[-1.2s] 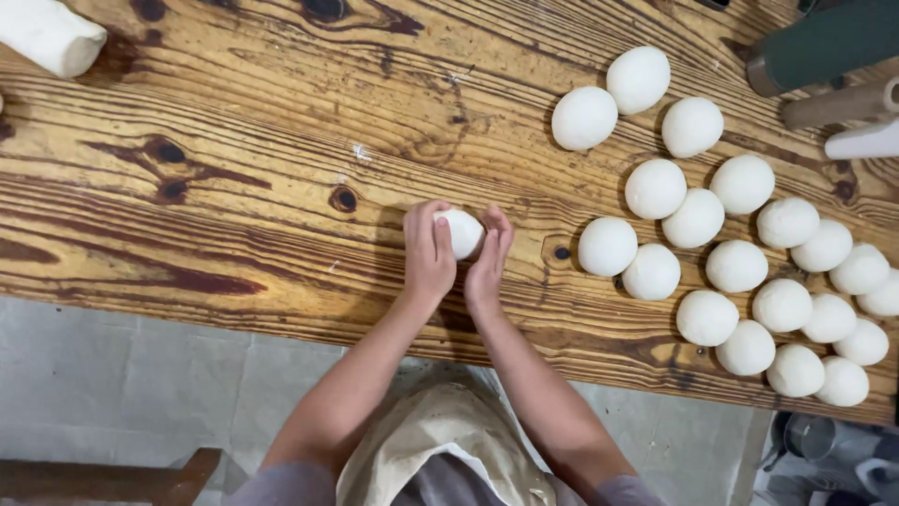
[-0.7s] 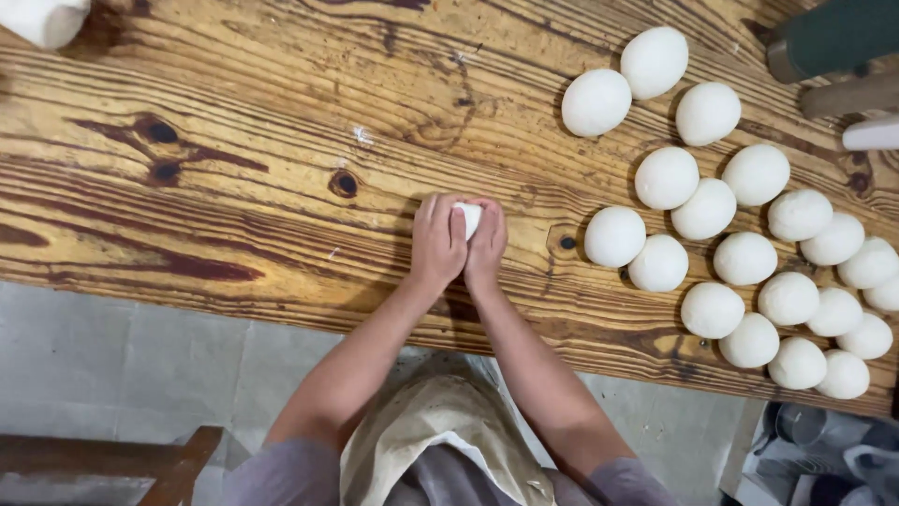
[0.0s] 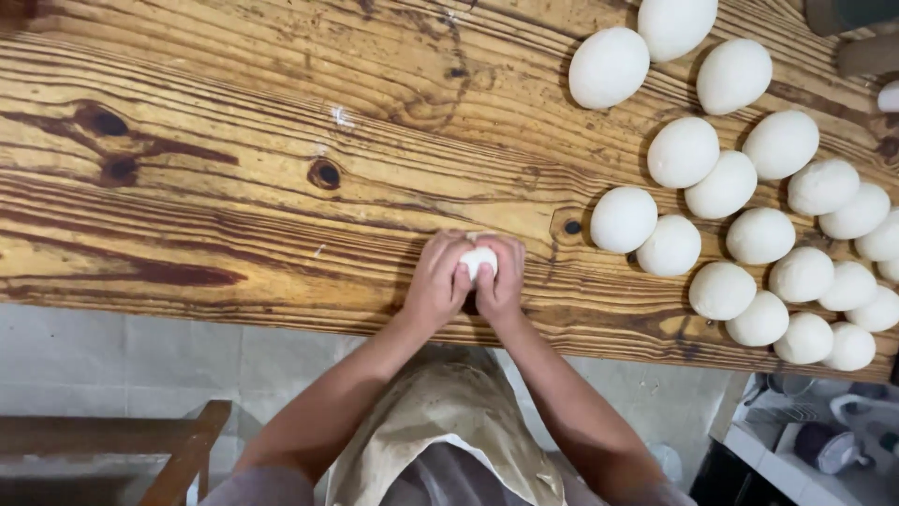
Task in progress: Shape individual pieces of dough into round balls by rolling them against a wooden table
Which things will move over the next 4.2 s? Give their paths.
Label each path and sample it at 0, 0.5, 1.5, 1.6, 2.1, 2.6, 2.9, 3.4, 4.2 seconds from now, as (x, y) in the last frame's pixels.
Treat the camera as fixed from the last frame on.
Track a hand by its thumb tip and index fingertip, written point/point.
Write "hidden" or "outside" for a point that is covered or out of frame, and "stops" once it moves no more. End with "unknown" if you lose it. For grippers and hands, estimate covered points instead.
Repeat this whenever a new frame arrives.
round white dough ball: (478, 263) (469, 226) (496, 195) (467, 180) (478, 188) (560, 144) stops
long rolled dough piece: hidden hidden hidden hidden hidden hidden outside outside (155, 130)
left hand: (469, 257)/(478, 234) (469, 232)/(474, 183) (486, 168)/(513, 150) (453, 167)/(479, 146) (457, 180)/(479, 153) (467, 174)/(479, 147) (341, 306)/(344, 275) outside outside/(8, 78)
right hand: (486, 257)/(478, 232) (468, 229)/(469, 185) (499, 184)/(513, 146) (472, 177)/(482, 143) (501, 177)/(497, 146) (522, 236)/(549, 204) (494, 274)/(502, 239) (500, 265)/(504, 239) (207, 199)/(251, 139)

